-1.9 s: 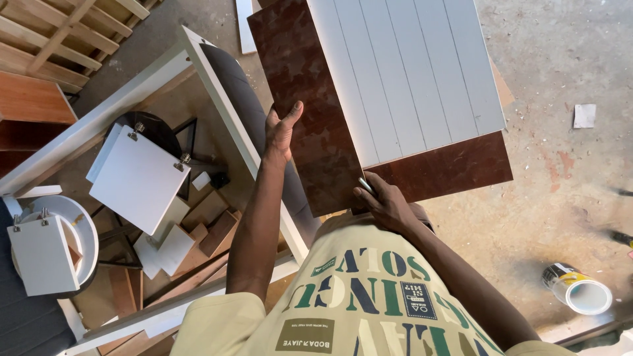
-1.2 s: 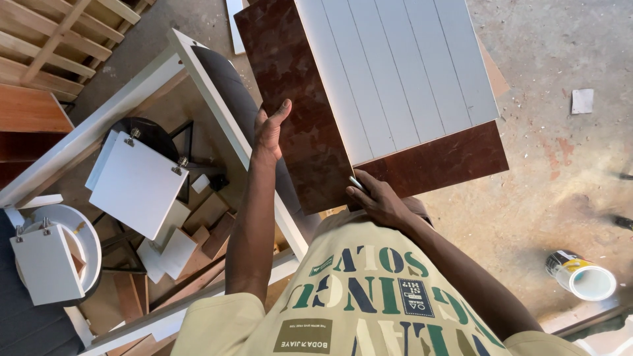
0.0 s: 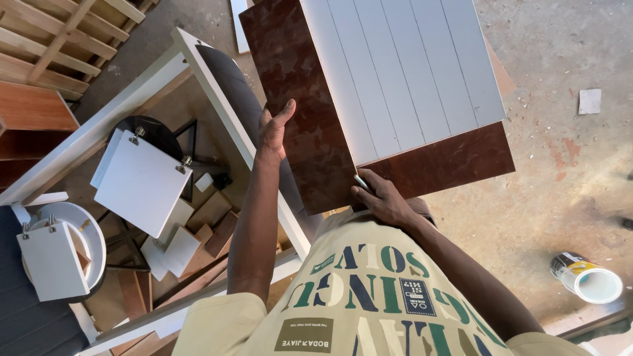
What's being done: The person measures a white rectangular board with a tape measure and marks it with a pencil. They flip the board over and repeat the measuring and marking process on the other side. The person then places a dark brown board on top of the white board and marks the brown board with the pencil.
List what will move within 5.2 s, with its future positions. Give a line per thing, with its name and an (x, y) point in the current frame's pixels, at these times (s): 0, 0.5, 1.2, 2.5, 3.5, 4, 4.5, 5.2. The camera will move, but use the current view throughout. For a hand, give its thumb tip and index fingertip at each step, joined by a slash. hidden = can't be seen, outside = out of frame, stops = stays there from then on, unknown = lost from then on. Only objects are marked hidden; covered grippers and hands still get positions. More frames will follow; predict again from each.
dark brown plank: (301, 105) (301, 104) (303, 102) (300, 99) (267, 136) (267, 125) (279, 114) (282, 110)
white pencil: (361, 182) (364, 181) (349, 104) (315, 25) (347, 185) (344, 190) (341, 184) (344, 182)
left hand: (296, 99)/(283, 91) (296, 99)/(283, 92) (294, 110)/(285, 103) (294, 102)/(279, 101) (250, 126)/(247, 127) (259, 119)/(251, 111) (278, 110)/(256, 110) (280, 110)/(253, 114)
right hand: (350, 187)/(347, 174) (353, 184)/(352, 176) (343, 103)/(345, 104) (313, 24)/(313, 32) (341, 193)/(341, 189) (337, 199)/(339, 201) (333, 194)/(331, 182) (335, 194)/(332, 180)

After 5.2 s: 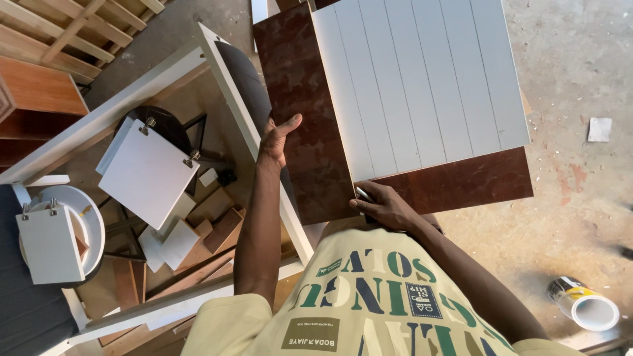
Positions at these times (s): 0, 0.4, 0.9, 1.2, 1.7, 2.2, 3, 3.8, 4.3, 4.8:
dark brown plank: (306, 117) (307, 115) (305, 116) (303, 115) (301, 110) (297, 102) (295, 99) (298, 103) (289, 100) (287, 101)
white pencil: (362, 193) (363, 193) (366, 191) (384, 164) (344, 107) (323, 45) (313, 2) (362, 187) (340, 118) (350, 156)
left hand: (305, 116)/(274, 117) (302, 119)/(283, 116) (309, 112)/(281, 110) (306, 110)/(280, 107) (301, 121)/(291, 113) (299, 114)/(280, 118) (298, 111)/(290, 102) stops
right hand: (352, 204)/(349, 190) (353, 204)/(348, 189) (355, 199)/(357, 200) (386, 141)/(378, 158) (342, 104)/(339, 108) (320, 36)/(321, 49) (316, 4)/(311, 9) (364, 185)/(359, 186) (345, 114)/(341, 118) unknown

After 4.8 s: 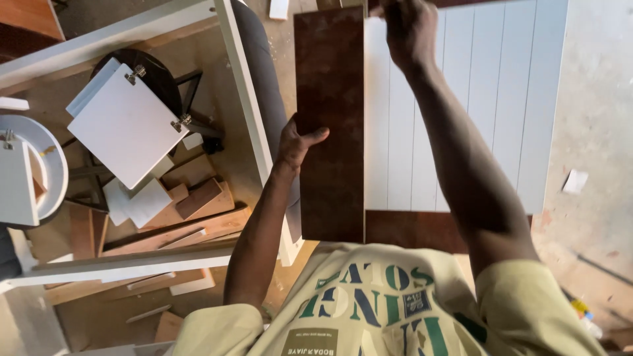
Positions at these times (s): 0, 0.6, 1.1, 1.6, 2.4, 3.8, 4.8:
dark brown plank: (331, 125) (334, 127) (302, 148) (384, 165) outside outside outside
white board with pencil lines: (455, 111) (455, 111) (455, 111) (455, 111) (440, 127) (432, 145) (440, 152)
white pencil: (378, 190) (378, 236) (396, 241) (441, 245) outside (544, 185) (383, 135)
left hand: (329, 128)/(319, 111) (327, 129)/(318, 117) (281, 140)/(284, 140) (322, 115)/(318, 101) (375, 112)/(351, 109) (365, 151)/(342, 134) (381, 150)/(376, 144)

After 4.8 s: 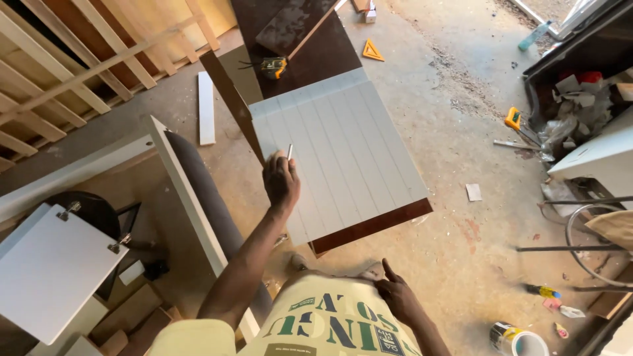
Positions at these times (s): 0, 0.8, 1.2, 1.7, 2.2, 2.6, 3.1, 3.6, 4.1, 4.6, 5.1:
black smartphone: hidden (480, 277) (576, 258) (534, 230) (479, 211) stops
left hand: (292, 162)/(288, 161) (300, 165)/(295, 169) stops
right hand: (377, 290)/(372, 283) (503, 282)/(510, 278) (542, 269)/(571, 254) (490, 251)/(523, 230) (446, 239)/(471, 213) (446, 238)/(468, 212) (449, 238)/(472, 214) (449, 240)/(472, 216) stops

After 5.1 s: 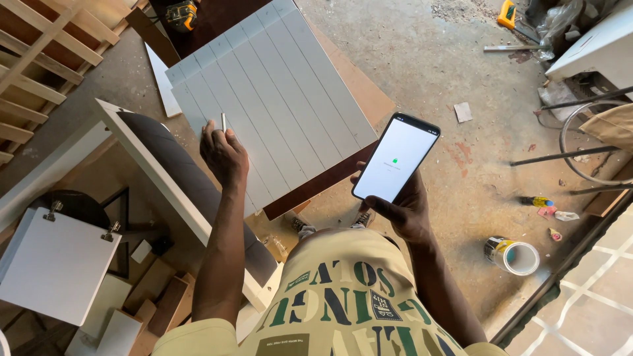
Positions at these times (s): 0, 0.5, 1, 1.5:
right hand: (366, 200)/(386, 163) (363, 201)/(384, 164) (366, 201)/(390, 162) (384, 194)/(393, 157)

